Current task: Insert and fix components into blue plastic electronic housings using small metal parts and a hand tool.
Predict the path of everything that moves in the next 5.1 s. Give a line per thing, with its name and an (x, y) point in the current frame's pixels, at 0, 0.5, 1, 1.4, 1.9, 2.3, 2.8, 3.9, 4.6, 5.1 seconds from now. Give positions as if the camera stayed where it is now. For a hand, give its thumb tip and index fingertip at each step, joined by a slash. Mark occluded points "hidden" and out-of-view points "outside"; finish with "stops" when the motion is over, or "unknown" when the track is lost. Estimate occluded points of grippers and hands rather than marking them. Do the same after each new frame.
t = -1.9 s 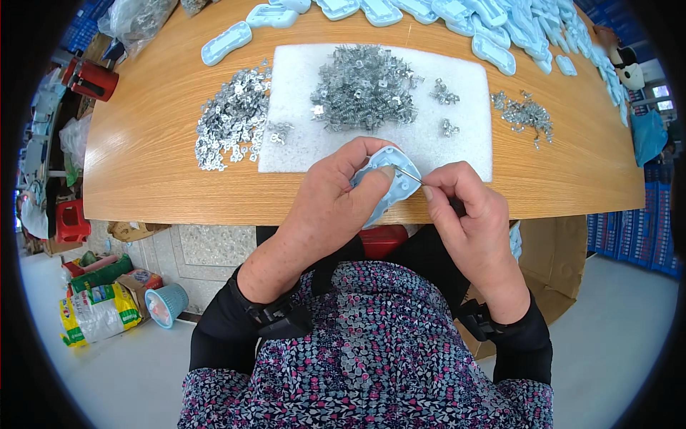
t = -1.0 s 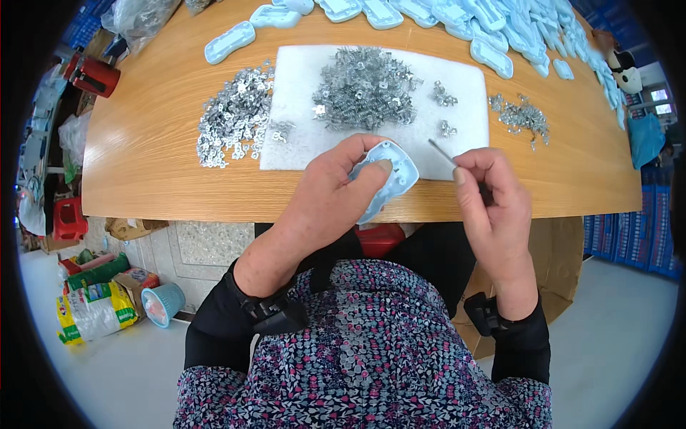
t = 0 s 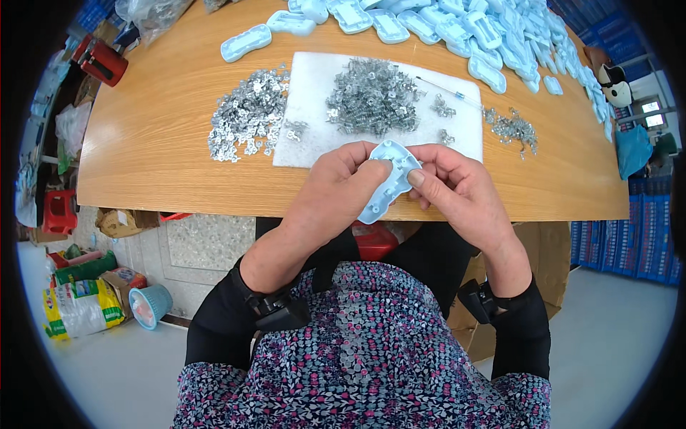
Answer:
light blue plastic housing: (387, 180) (388, 182) (409, 190) (510, 237) hidden hidden hidden hidden hidden hidden
light blue plastic housing: (487, 74) (487, 74) (487, 74) (487, 74) (487, 74) (496, 71) (395, 169) (391, 168) (393, 104) (407, 164)
small metal battery contact: hidden hidden hidden hidden hidden hidden hidden (451, 147) (419, 156) (436, 169)
left hand: (385, 167)/(396, 161) (386, 163)/(393, 168) (386, 163)/(402, 166) (363, 152)/(381, 159) (378, 188)/(386, 188) (379, 188)/(392, 189) (400, 157)/(411, 120) (368, 114)/(421, 137) (376, 75)/(399, 71) (405, 133)/(427, 135)
right hand: (414, 173)/(403, 160) (412, 180)/(402, 162) (442, 181)/(432, 181) (530, 242)/(522, 241) (540, 159)/(544, 147) (502, 92)/(504, 76) (406, 223)/(388, 208) (461, 152)/(458, 151) (425, 160)/(402, 146) (446, 171)/(444, 167)

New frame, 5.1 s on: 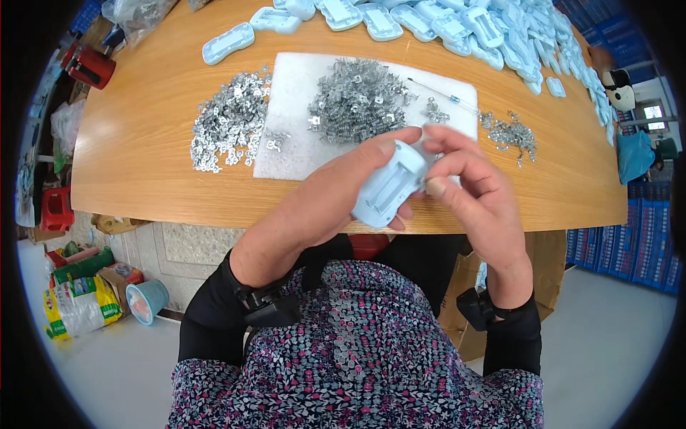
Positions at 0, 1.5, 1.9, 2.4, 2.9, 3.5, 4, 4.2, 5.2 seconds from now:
light blue plastic housing: (389, 183) (393, 184) (402, 189) (392, 193) (387, 199) (404, 163) (238, 176) stops
left hand: (390, 146)/(417, 143) (378, 146)/(403, 149) (401, 165)/(415, 154) (388, 167)/(408, 142) (391, 165)/(429, 176) (393, 148)/(397, 114) (225, 159)/(262, 120) (228, 158)/(258, 123) (243, 161)/(270, 128)
right hand: (434, 188)/(431, 183) (423, 184)/(419, 150) (430, 171)/(416, 156) (440, 174)/(421, 161) (418, 177)/(410, 169) (417, 199)/(435, 165) (370, 148)/(359, 130) (342, 125)/(331, 117) (346, 145)/(341, 143)

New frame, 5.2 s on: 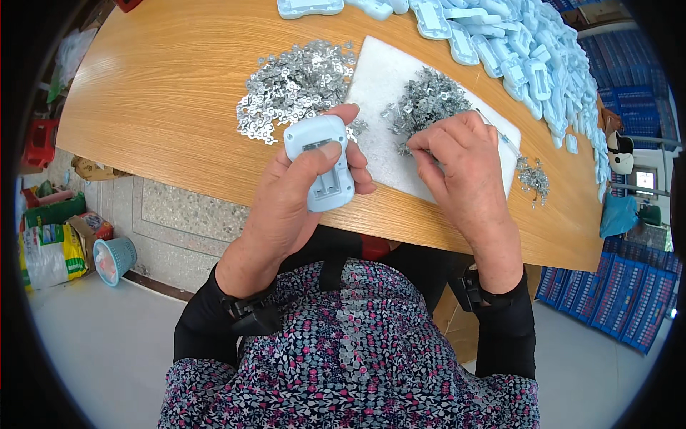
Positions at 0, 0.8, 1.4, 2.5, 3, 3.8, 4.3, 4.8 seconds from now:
light blue plastic housing: (320, 163) (344, 165) (372, 175) (433, 180) (431, 209) (435, 216) (441, 224) (425, 216)
small metal battery contact: hidden (412, 141) (409, 182) (465, 204) (475, 201) hidden hidden hidden
left hand: (331, 145)/(350, 113) (370, 155)/(376, 122) (403, 183)/(404, 141) (429, 180)/(437, 164) (437, 176)/(454, 179) (440, 188)/(452, 185) (443, 204)/(464, 180) (443, 188)/(464, 205)
right hand: (426, 157)/(419, 153) (425, 152)/(422, 140) (425, 194)/(423, 180) (473, 201)/(468, 202) (479, 207)/(478, 205) (469, 200)/(467, 184) (465, 210)/(456, 194) (455, 208)/(448, 195)

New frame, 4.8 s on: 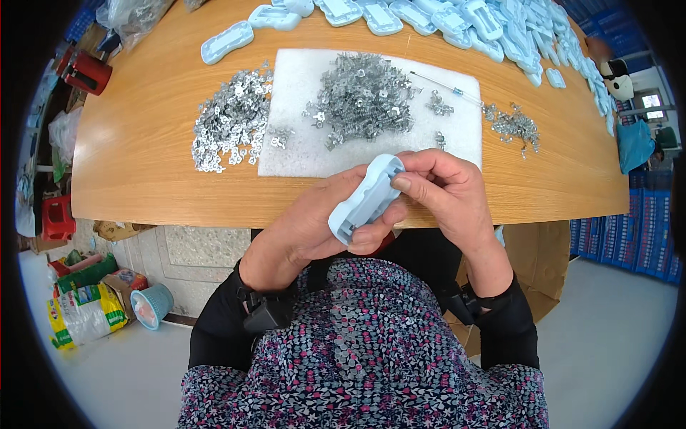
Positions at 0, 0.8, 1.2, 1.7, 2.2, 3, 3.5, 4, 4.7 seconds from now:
light blue plastic housing: (367, 198) (268, 217) (261, 217) (265, 192) (292, 177) (331, 194) (329, 201) (339, 205) (336, 209)
small metal battery contact: hidden hidden (306, 122) (298, 146) (335, 172) (334, 167) hidden hidden hidden
left hand: (371, 165)/(410, 176) (243, 195)/(274, 164) (250, 207)/(277, 164) (263, 177)/(288, 142) (320, 170)/(319, 134) (302, 147)/(352, 150) (301, 149)/(346, 145) (313, 156)/(358, 155) (317, 156)/(356, 152)
right hand: (400, 182)/(392, 171) (302, 148)/(294, 139) (324, 127)/(316, 121) (308, 145)/(306, 141) (343, 171)/(339, 167) (350, 174)/(351, 166) (343, 174)/(344, 163) (355, 179)/(353, 171) (357, 187)/(348, 165)

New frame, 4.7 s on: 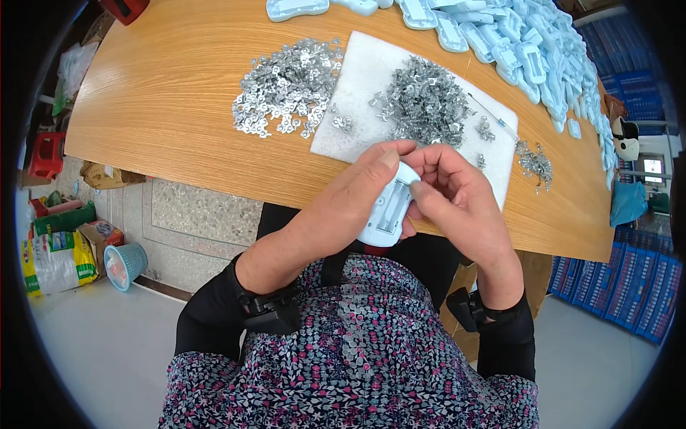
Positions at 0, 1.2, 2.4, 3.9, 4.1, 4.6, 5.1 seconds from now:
light blue plastic housing: (388, 204) (406, 204) (525, 277) hidden hidden hidden hidden
light blue plastic housing: (298, 6) (298, 6) (298, 6) (364, 148) (363, 154) (363, 160) (440, 173)
small metal contact plate: hidden hidden (398, 191) (398, 191) (395, 193) (429, 167) hidden
left hand: (392, 148)/(411, 153) (406, 179)/(422, 150) (419, 85)/(422, 65) (384, 143)/(388, 106) (382, 148)/(387, 113) (383, 158)/(390, 119) (465, 182)/(463, 144)
right hand: (416, 187)/(408, 164) (441, 171)/(422, 154) (543, 277)/(538, 267) (426, 206)/(434, 200) (405, 205)/(406, 197) (486, 170)/(495, 162) (493, 175)/(498, 169)

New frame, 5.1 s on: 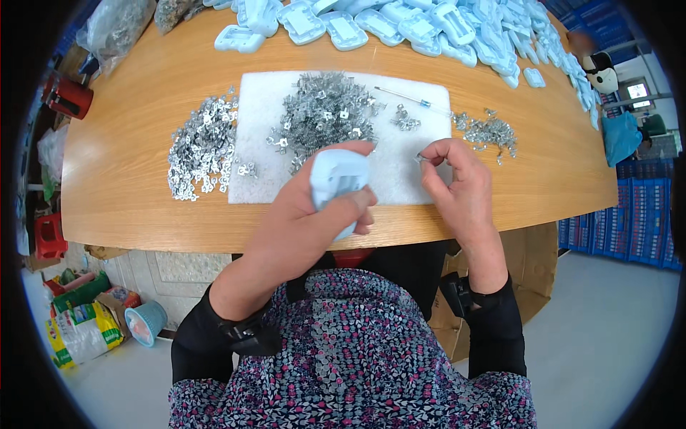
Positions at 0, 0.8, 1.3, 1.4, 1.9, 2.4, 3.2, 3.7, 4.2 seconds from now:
light blue plastic housing: (340, 191) (408, 123) (414, 123) (414, 123) (414, 129) (415, 132) (404, 154) (392, 185) (379, 163)
tangled clump of metal contacts: (420, 158) (421, 145) (425, 143) (426, 140) (428, 140) (426, 144) (421, 160) (434, 165) (436, 192)
left hand: (364, 194)/(365, 149) (414, 142)/(416, 107) (421, 141)/(426, 105) (421, 140)/(425, 103) (421, 144)/(422, 109) (417, 148)/(423, 113) (418, 172)/(418, 134) (396, 140)/(415, 148) (352, 118)/(399, 115)
right hand: (431, 164)/(433, 157) (442, 157)/(443, 144) (434, 152)/(429, 154) (429, 152)/(424, 157) (441, 151)/(435, 162) (434, 153)/(432, 161) (432, 164)/(426, 165) (444, 169)/(438, 167) (447, 198)/(435, 185)

